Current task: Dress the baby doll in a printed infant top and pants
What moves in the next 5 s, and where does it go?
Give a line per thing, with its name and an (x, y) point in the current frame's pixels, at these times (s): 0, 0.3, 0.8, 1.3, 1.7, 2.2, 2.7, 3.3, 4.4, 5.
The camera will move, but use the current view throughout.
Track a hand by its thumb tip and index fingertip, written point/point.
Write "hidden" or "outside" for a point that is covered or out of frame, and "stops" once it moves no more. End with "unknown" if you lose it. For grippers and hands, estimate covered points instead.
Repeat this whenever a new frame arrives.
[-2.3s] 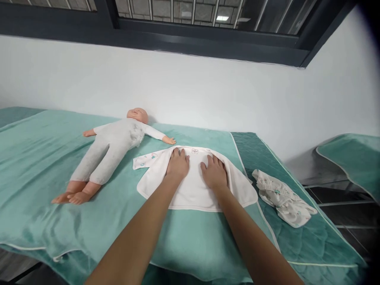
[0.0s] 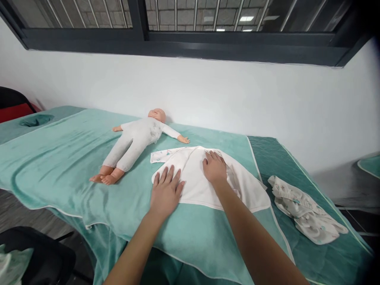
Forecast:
white printed infant top: (199, 178) (200, 178) (209, 174) (203, 179) stops
left hand: (182, 183)/(181, 171) (182, 184)/(184, 173) (178, 181)/(182, 175) (174, 182)/(176, 184) (174, 181)/(177, 183) (175, 180)/(177, 182) (174, 180)/(176, 182) (174, 179)/(177, 182) (175, 179)/(177, 181) (187, 188)/(188, 185)
right hand: (207, 159)/(206, 152) (206, 159)/(205, 152) (184, 192)/(183, 173) (178, 164)/(180, 154) (237, 161)/(239, 155) (246, 170)/(245, 168) (248, 180)/(253, 184) (235, 180)/(229, 175) (243, 164)/(242, 155) (244, 165)/(241, 160)

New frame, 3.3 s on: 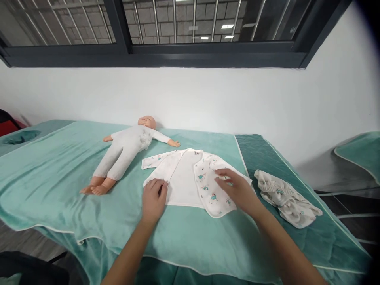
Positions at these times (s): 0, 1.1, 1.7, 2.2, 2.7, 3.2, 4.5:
left hand: (165, 184)/(168, 187) (166, 183)/(168, 186) (177, 191)/(179, 188) (210, 175)/(205, 169) (209, 172)/(209, 166) (214, 174)/(213, 165) (241, 206)/(246, 201)
right hand: (220, 178)/(216, 174) (230, 162)/(229, 154) (232, 164)/(229, 159) (249, 163)/(253, 159) (260, 163)/(256, 155) (222, 161)/(218, 164) (227, 159)/(226, 157)

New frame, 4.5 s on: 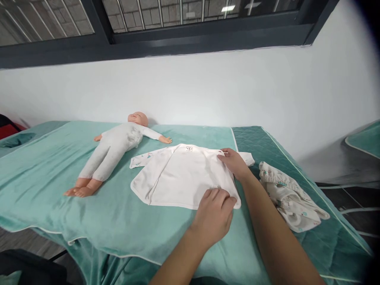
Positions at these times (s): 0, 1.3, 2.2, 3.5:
white printed infant top: (186, 177) (184, 177) (177, 181) (187, 163)
left hand: (229, 208)/(236, 202) (235, 216)/(237, 211) (101, 146)/(109, 150) (167, 136)/(166, 136)
right hand: (218, 156)/(219, 153) (202, 168)/(205, 157) (136, 129)/(144, 126) (215, 140)/(219, 144)

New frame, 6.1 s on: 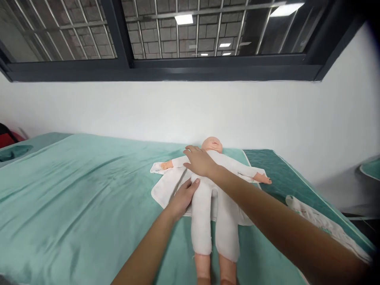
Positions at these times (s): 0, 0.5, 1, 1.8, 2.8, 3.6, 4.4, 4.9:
white printed infant top: (205, 188) (197, 191) (194, 193) (189, 195) (207, 190) (213, 188) (214, 185) (212, 182)
left hand: (199, 179)/(203, 178) (180, 174)/(178, 170) unknown
right hand: (186, 161)/(185, 153) (182, 161)/(184, 156) (180, 164)/(185, 162) (183, 165)/(187, 165) (235, 163)/(235, 163) (225, 168)/(225, 163) stops

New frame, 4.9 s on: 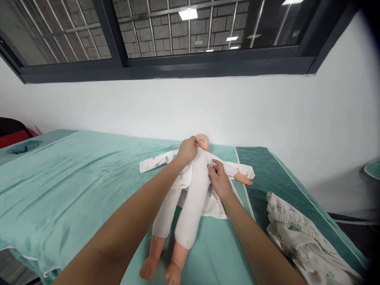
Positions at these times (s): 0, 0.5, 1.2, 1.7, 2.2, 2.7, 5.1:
baby doll with white body: (194, 178) (191, 180) (192, 180) (192, 178) (193, 178) (191, 181) (182, 176)
left hand: (194, 145)/(198, 144) (158, 198)/(168, 186) (185, 150)/(186, 155) (189, 146)/(191, 147) (186, 172)/(189, 166) (174, 188)/(177, 190) (214, 163)/(217, 159)

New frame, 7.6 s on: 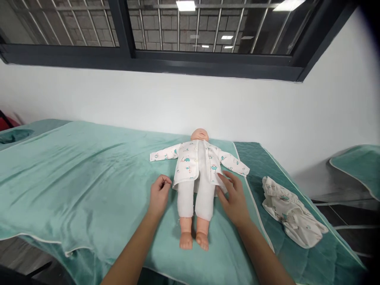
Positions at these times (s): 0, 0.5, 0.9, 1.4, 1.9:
right hand: (220, 188)/(218, 175) (205, 181)/(197, 171) (207, 166)/(205, 156) (201, 145)/(199, 145) (223, 156)/(222, 152)

